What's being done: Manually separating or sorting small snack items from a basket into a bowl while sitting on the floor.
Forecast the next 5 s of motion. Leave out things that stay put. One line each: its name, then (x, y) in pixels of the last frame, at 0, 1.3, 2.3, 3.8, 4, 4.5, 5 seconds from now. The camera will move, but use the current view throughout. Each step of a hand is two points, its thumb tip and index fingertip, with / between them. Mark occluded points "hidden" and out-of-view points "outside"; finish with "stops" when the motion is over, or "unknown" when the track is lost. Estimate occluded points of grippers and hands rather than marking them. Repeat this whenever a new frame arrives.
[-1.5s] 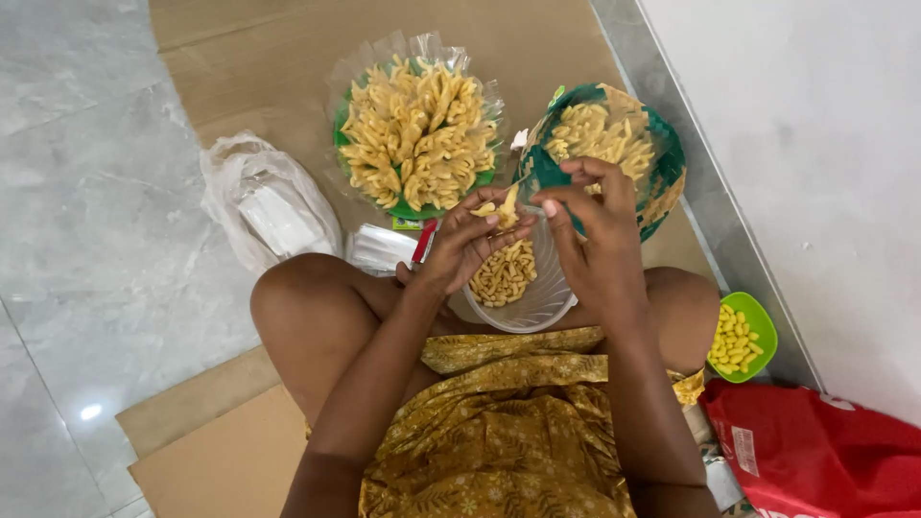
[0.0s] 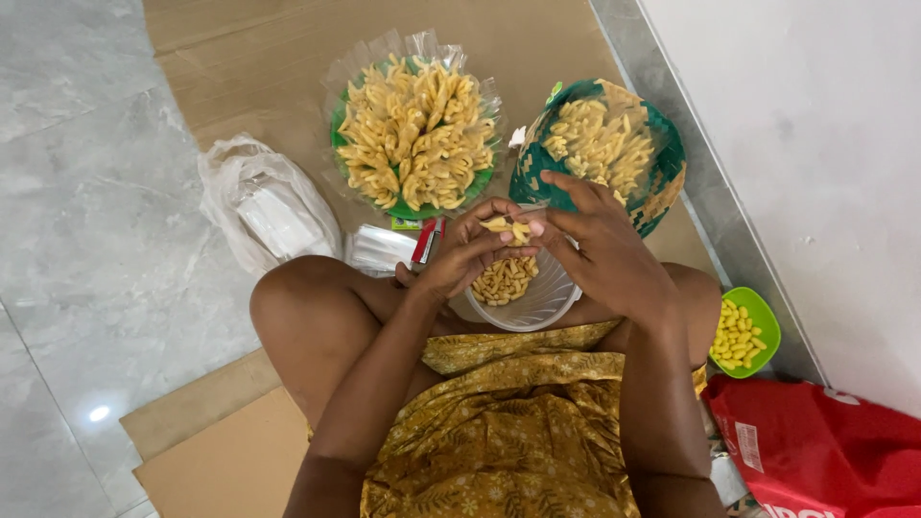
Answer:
clear snack packet: (511, 227) (510, 222) (507, 218) (652, 185) (627, 209) (611, 214) (610, 215)
left hand: (507, 233)/(518, 213) (507, 229)/(520, 208) (506, 225)/(509, 207) (447, 178)/(452, 164) (459, 180)/(463, 168) (444, 172)/(447, 162) (448, 172)/(450, 163)
right hand: (536, 225)/(527, 223) (536, 224)/(523, 219) (549, 209)/(534, 216) (692, 180)/(685, 176) (655, 198)/(661, 199) (621, 204)/(627, 213) (627, 213)/(629, 212)

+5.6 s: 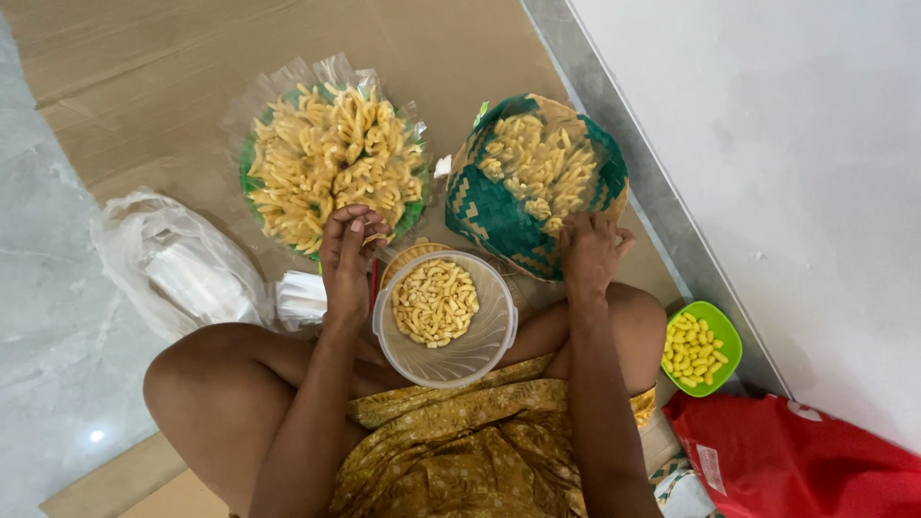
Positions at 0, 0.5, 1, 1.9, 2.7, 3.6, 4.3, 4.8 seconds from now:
small clear plastic pouch: hidden hidden hidden hidden hidden (330, 294) (431, 285) (449, 304)
left hand: (356, 222)/(363, 211) (354, 218)/(364, 218) (317, 259)/(312, 245) (343, 287)/(327, 272) (335, 283)/(332, 284) (334, 262)/(326, 269) (421, 308)/(424, 277) (428, 299)/(419, 298)
right hand: (569, 222)/(570, 225) (561, 222)/(587, 210) (638, 229)/(664, 222) (644, 239)/(662, 234) (638, 237)/(651, 232) (636, 244)/(652, 235) (459, 295)/(459, 295) (464, 313)/(469, 292)

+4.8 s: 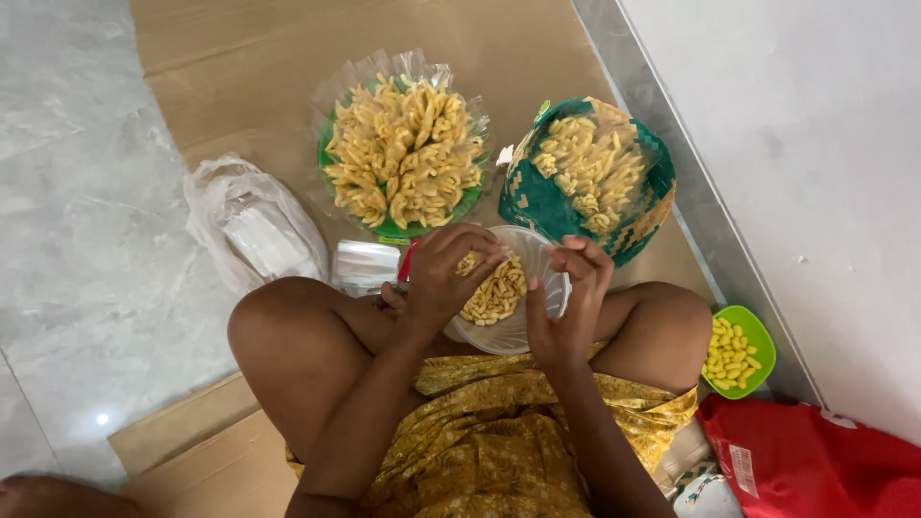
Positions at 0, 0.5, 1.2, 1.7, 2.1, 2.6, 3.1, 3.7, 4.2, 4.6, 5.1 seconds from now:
small clear plastic pouch: (524, 259) (516, 271) (511, 286) (500, 273) (496, 271) (493, 266) (491, 260) stops
left hand: (504, 254)/(497, 252) (507, 267)/(505, 259) (513, 295)/(524, 258) (494, 279)/(516, 248) (503, 290)/(520, 254) (494, 279)/(505, 241) (492, 271)/(503, 232) (506, 278)/(503, 231) (507, 275)/(505, 230) (507, 272)/(505, 227) (507, 269)/(504, 222)
right hand: (536, 270)/(546, 247) (519, 279)/(506, 269) (516, 305)/(499, 285) (497, 319)/(488, 271) (514, 298)/(499, 267) (517, 299)/(498, 279) (553, 291)/(532, 262) (467, 319)/(471, 304) (474, 315)/(477, 305) (480, 325)/(481, 318) (504, 306)/(504, 289)

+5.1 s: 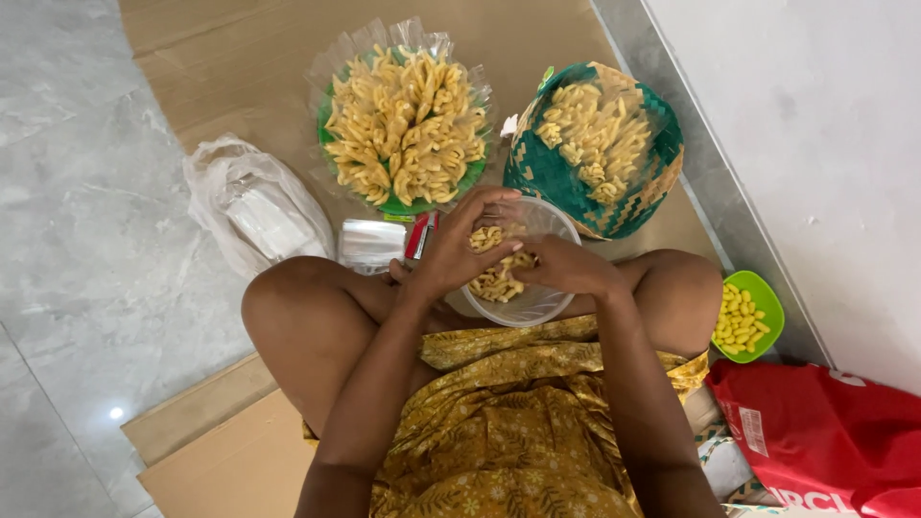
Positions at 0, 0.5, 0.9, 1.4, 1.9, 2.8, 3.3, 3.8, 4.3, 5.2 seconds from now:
small clear plastic pouch: (502, 224) (503, 230) (509, 232) (514, 230) (517, 235) (516, 233) (524, 234) (528, 247) (523, 239) (522, 236)
handful of yellow snack sticks: (522, 260) (591, 234) (568, 224) (581, 228) (588, 231) (585, 235) (570, 232) (574, 243) (570, 247) (561, 235)
left hand: (521, 241)/(517, 193) (522, 248)/(519, 199) (523, 252)/(522, 200) (507, 230)/(530, 217) (513, 235)/(528, 223) (516, 235)/(526, 224) (520, 240)/(523, 234) (524, 249)/(538, 236) (520, 239)/(530, 228) (526, 243)/(535, 208)
right hand: (516, 281)/(514, 265) (583, 242)/(580, 216) (556, 229)/(562, 204) (567, 236)/(568, 212) (574, 238)/(572, 214) (571, 243)/(573, 223) (562, 237)/(568, 218) (557, 244)/(553, 225) (559, 250)/(550, 233) (545, 232)/(536, 219)

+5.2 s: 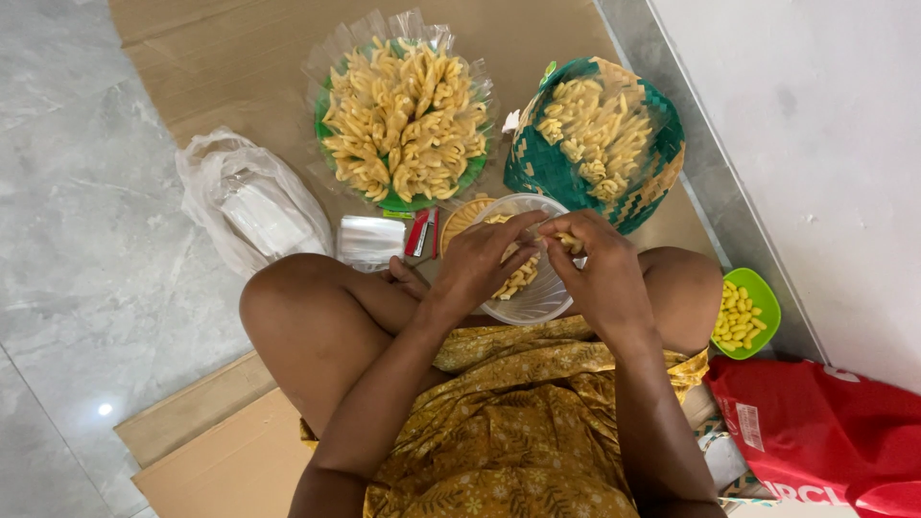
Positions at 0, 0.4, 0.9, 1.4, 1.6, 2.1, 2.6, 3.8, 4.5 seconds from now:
handful of yellow snack sticks: (567, 242) (559, 244) (554, 242) (563, 242) (567, 244) (573, 251) (580, 246) (585, 247) (587, 243)
left hand: (530, 248)/(541, 213) (531, 249)/(544, 211) (523, 256)/(541, 209) (524, 244)/(540, 198) (527, 238)/(541, 191) (531, 244)/(545, 229) (532, 256)/(540, 239) (535, 259)/(543, 250) (539, 262)/(547, 243)
right hand: (551, 238)/(542, 226) (541, 241)/(543, 232) (546, 247)/(539, 232) (553, 245)/(551, 230) (559, 247)/(555, 231) (559, 256)/(553, 240) (563, 252)/(556, 236) (571, 254)/(566, 232) (574, 245)/(567, 222)

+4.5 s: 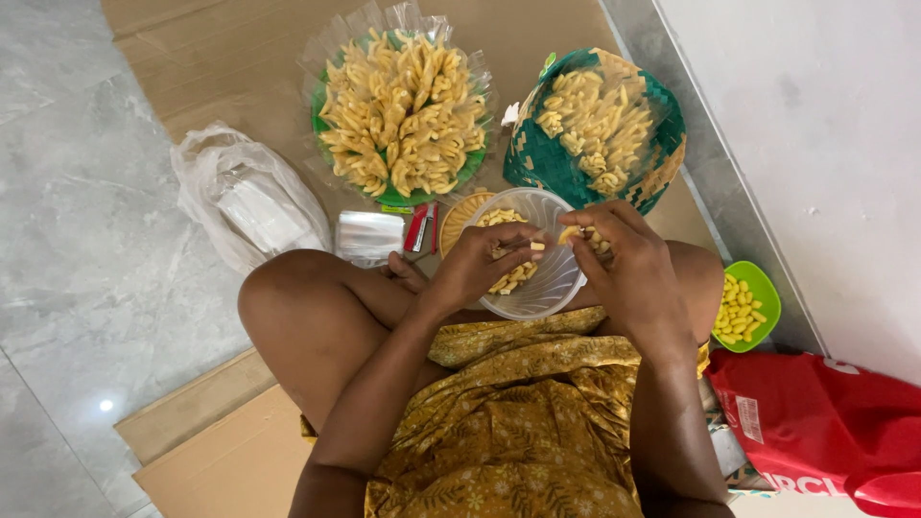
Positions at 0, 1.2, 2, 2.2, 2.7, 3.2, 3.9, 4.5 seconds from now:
handful of yellow snack sticks: (586, 237) (570, 241) (578, 251) (580, 254) (559, 252) (552, 242) (541, 242) (518, 251)
left hand: (537, 258)/(545, 238) (538, 250)/(545, 232) (544, 272)/(534, 261) (541, 273)/(539, 261) (539, 271)/(540, 254) (534, 272)/(544, 236) stops
right hand: (573, 239)/(565, 216) (559, 245)/(556, 230) (550, 262)/(549, 261) (559, 255)/(558, 248) (539, 253)/(542, 236) (530, 246)/(529, 211) (545, 251)/(540, 223) (541, 249)/(511, 232)

